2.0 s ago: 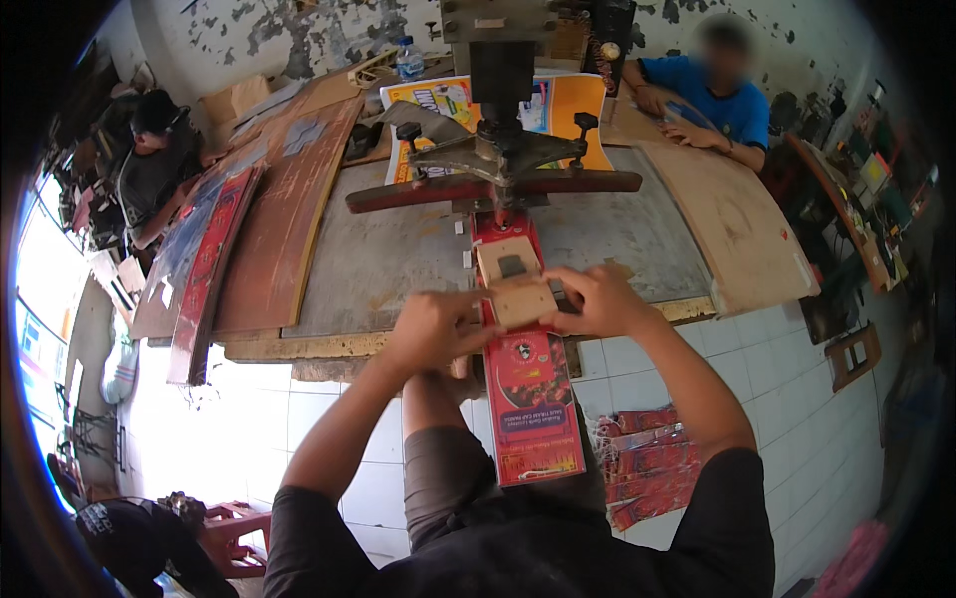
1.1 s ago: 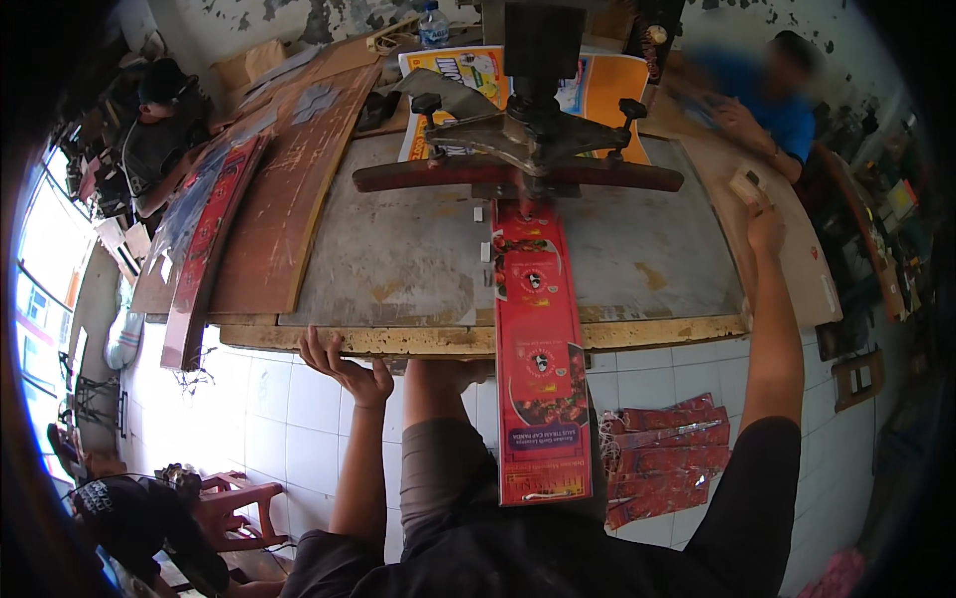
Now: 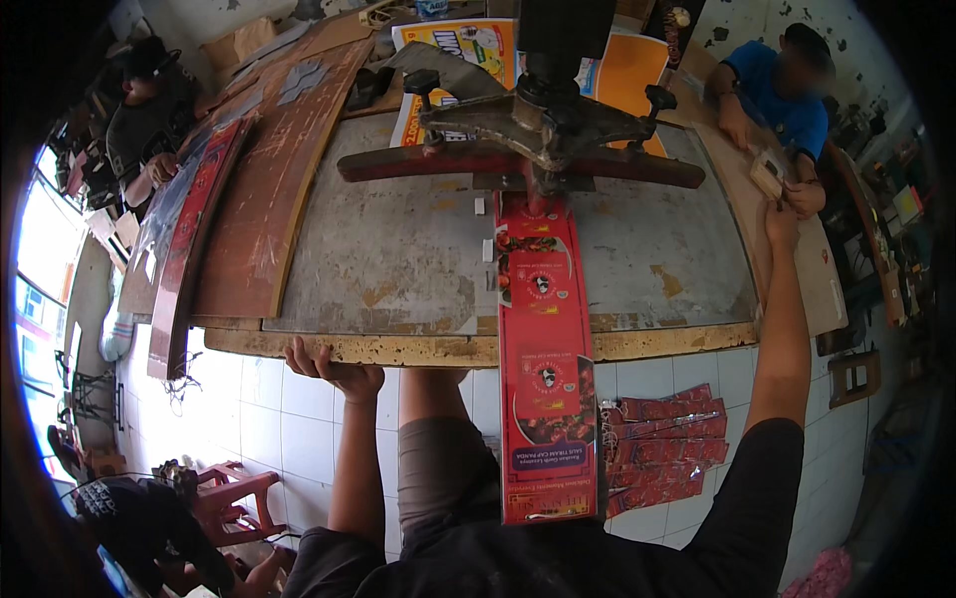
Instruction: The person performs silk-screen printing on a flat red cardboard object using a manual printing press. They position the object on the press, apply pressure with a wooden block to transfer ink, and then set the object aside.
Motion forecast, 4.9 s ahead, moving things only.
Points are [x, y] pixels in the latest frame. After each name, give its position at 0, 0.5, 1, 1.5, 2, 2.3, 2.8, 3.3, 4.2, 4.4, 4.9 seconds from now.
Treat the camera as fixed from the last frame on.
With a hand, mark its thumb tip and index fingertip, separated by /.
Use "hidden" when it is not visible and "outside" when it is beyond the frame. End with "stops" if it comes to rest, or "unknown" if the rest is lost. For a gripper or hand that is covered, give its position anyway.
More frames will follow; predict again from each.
left hand: [367, 352]/[325, 343] [370, 348]/[324, 342] [374, 342]/[324, 343] [376, 340]/[326, 343] [379, 340]/[324, 343] [380, 338]/[325, 343] [380, 335]/[324, 344] [376, 339]/[325, 341] [364, 343]/[334, 329] stops
right hand: [770, 199]/[781, 198] [770, 198]/[782, 199] [770, 199]/[780, 200] [770, 200]/[782, 201] [770, 201]/[780, 201] [770, 201]/[779, 202] [770, 200]/[781, 201] [774, 201]/[782, 202] [750, 261]/[754, 245] [680, 378]/[688, 339] [571, 514]/[594, 436]

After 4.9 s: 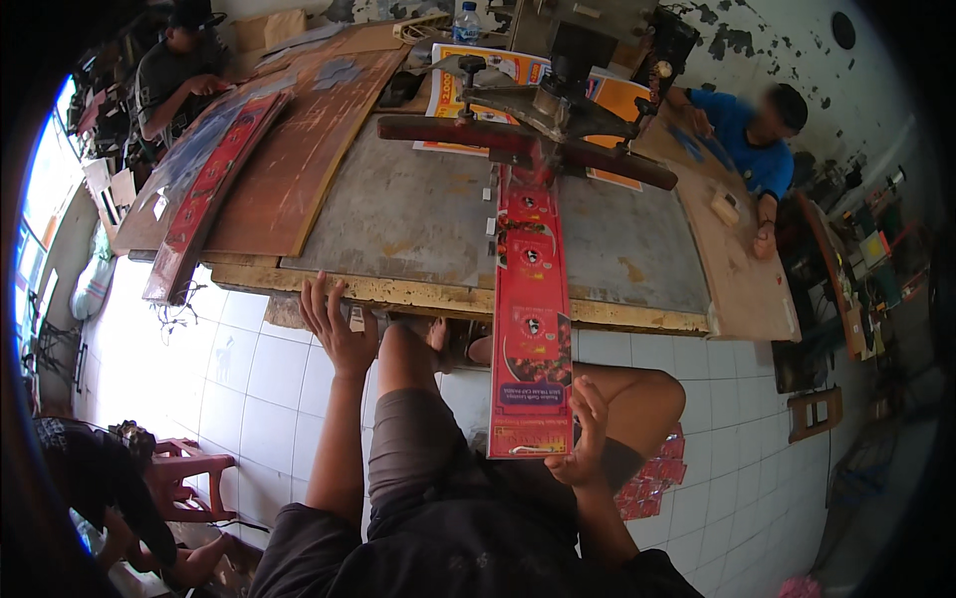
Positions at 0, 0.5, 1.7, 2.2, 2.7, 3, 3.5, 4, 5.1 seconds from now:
long red printed cardboard package: [530, 299] [532, 268] [528, 267] [529, 269] [511, 277] [503, 278] [500, 279] [503, 278] [523, 275]
left hand: [359, 307]/[339, 282] [358, 308]/[337, 282] [365, 302]/[333, 286] [360, 304]/[335, 285] [479, 312]/[487, 281] [480, 320]/[493, 289] [479, 322]/[492, 290] [478, 324]/[494, 292] [491, 319]/[504, 287]
right hand: [549, 465]/[568, 395] [552, 405]/[569, 336] [545, 389]/[562, 319] [547, 382]/[561, 319] [546, 267]/[553, 234] stops

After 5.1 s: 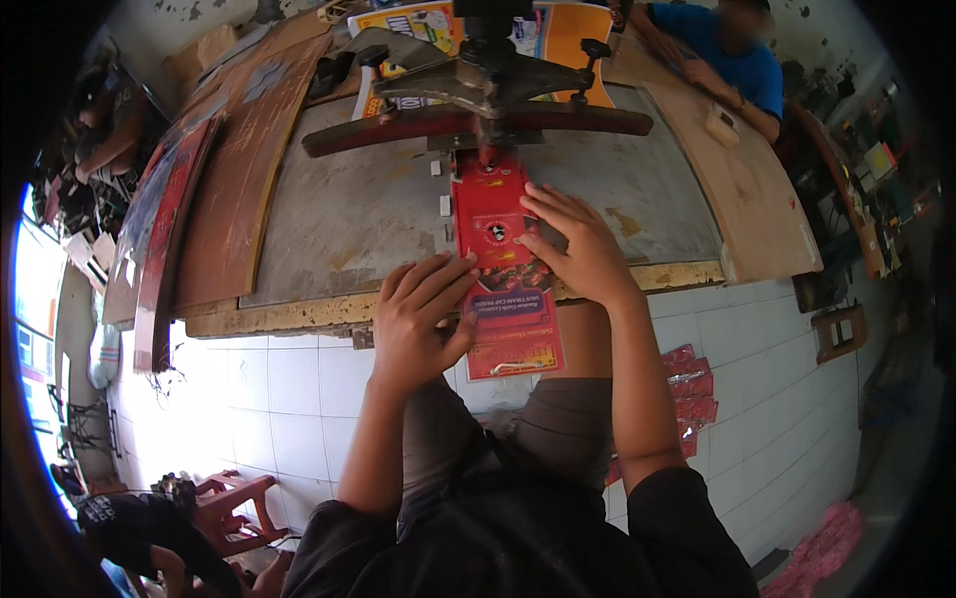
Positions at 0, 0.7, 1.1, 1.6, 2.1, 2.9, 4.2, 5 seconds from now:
small wooden block: [721, 127] [721, 127] [721, 127] [721, 127] [721, 127] [721, 127] [710, 146] [495, 223]
right hand: [523, 241]/[527, 199] [531, 236]/[531, 197] [530, 237]/[531, 198] [527, 237]/[530, 196] [527, 236]/[530, 195] [530, 236]/[532, 197] [709, 158]/[709, 136] [515, 261]/[498, 233]

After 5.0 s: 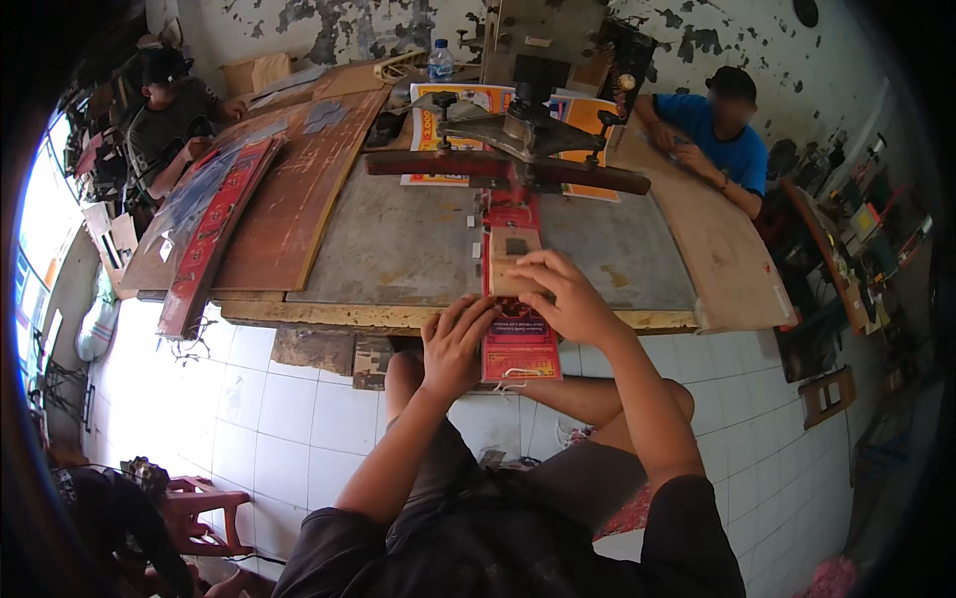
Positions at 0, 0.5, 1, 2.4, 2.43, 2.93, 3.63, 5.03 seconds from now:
small wooden block: [515, 260] [509, 229] [505, 220] [515, 229] [515, 229] [512, 231] [510, 236] [521, 272]
long red printed cardboard package: [515, 292] [514, 278] [515, 282] [514, 283] [514, 283] [514, 283] [514, 283] [515, 313]
left hand: [487, 340]/[494, 307] [485, 341]/[492, 311] [478, 342]/[494, 317] [462, 251]/[476, 234] [461, 253]/[476, 235] [460, 251]/[476, 234] [467, 248]/[479, 229] [460, 342]/[474, 313]
right hand: [525, 298]/[514, 274] [515, 267]/[508, 243] [521, 265]/[516, 249] [550, 246]/[540, 231] [550, 247]/[540, 232] [553, 249]/[541, 230] [556, 247]/[547, 231] [546, 315]/[547, 286]

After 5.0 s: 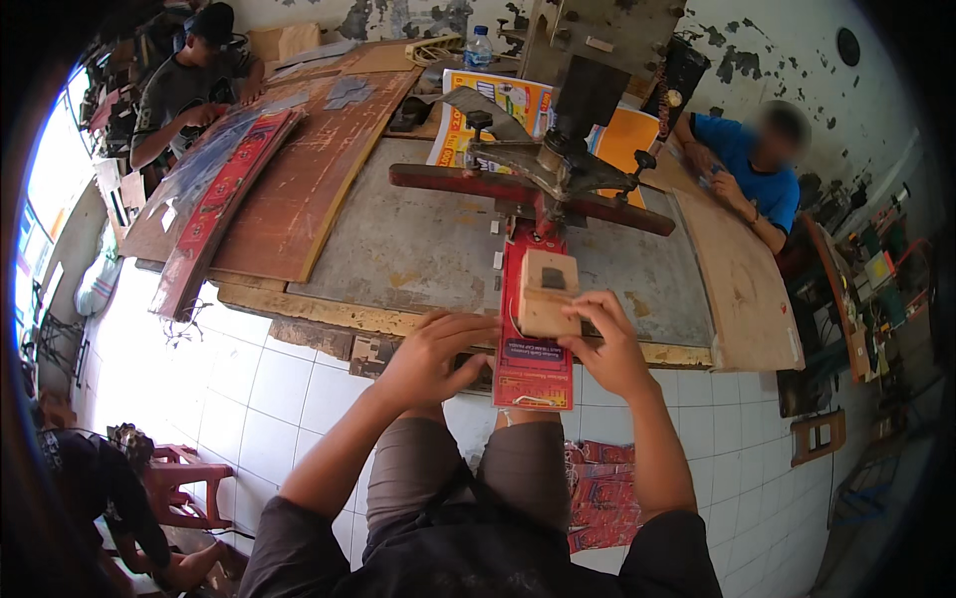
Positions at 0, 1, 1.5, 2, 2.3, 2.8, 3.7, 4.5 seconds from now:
small wooden block: [548, 295] [728, 238] stops
long red printed cardboard package: [533, 332] [534, 305] stops
left hand: [473, 358]/[492, 330] [372, 339]/[337, 321] stops
right hand: [565, 339]/[571, 310] [727, 264]/[739, 250] [725, 266]/[728, 260] stops

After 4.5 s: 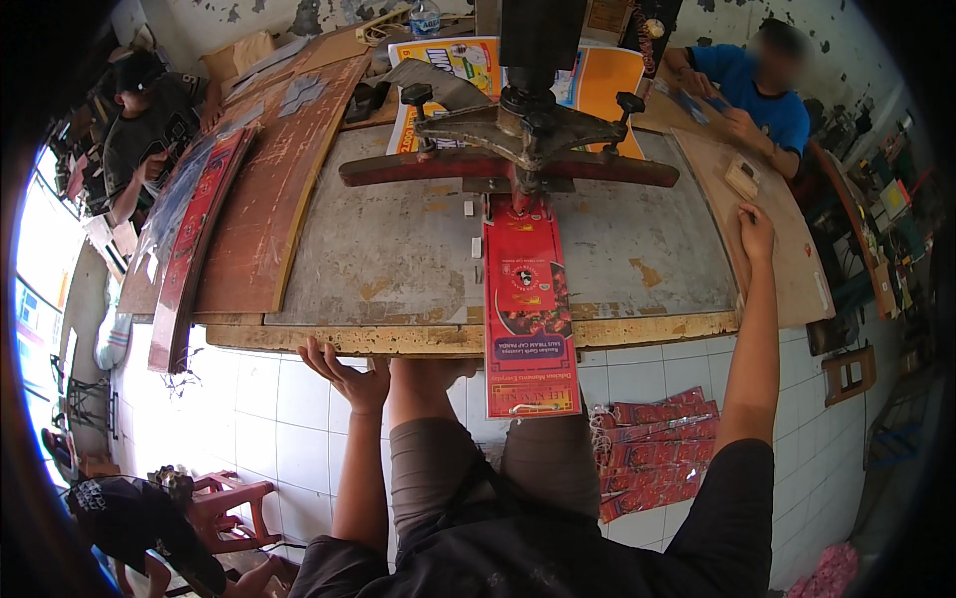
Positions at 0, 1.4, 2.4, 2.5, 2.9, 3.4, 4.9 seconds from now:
long red printed cardboard package: [526, 290] [526, 290] [524, 271] [529, 271] [526, 261] [535, 256] [535, 197]
left hand: [371, 344]/[322, 339] [372, 346]/[326, 338] [360, 344]/[340, 315] [379, 310]/[365, 279] [468, 167]/[462, 143] [489, 137]/[485, 119] [484, 133]/[481, 118]
right hand: [741, 209]/[741, 205] [741, 209]/[740, 204] [540, 404]/[553, 356] [542, 404]/[554, 356] [539, 410]/[552, 358] [544, 427]/[550, 374] [542, 326]/[551, 277]

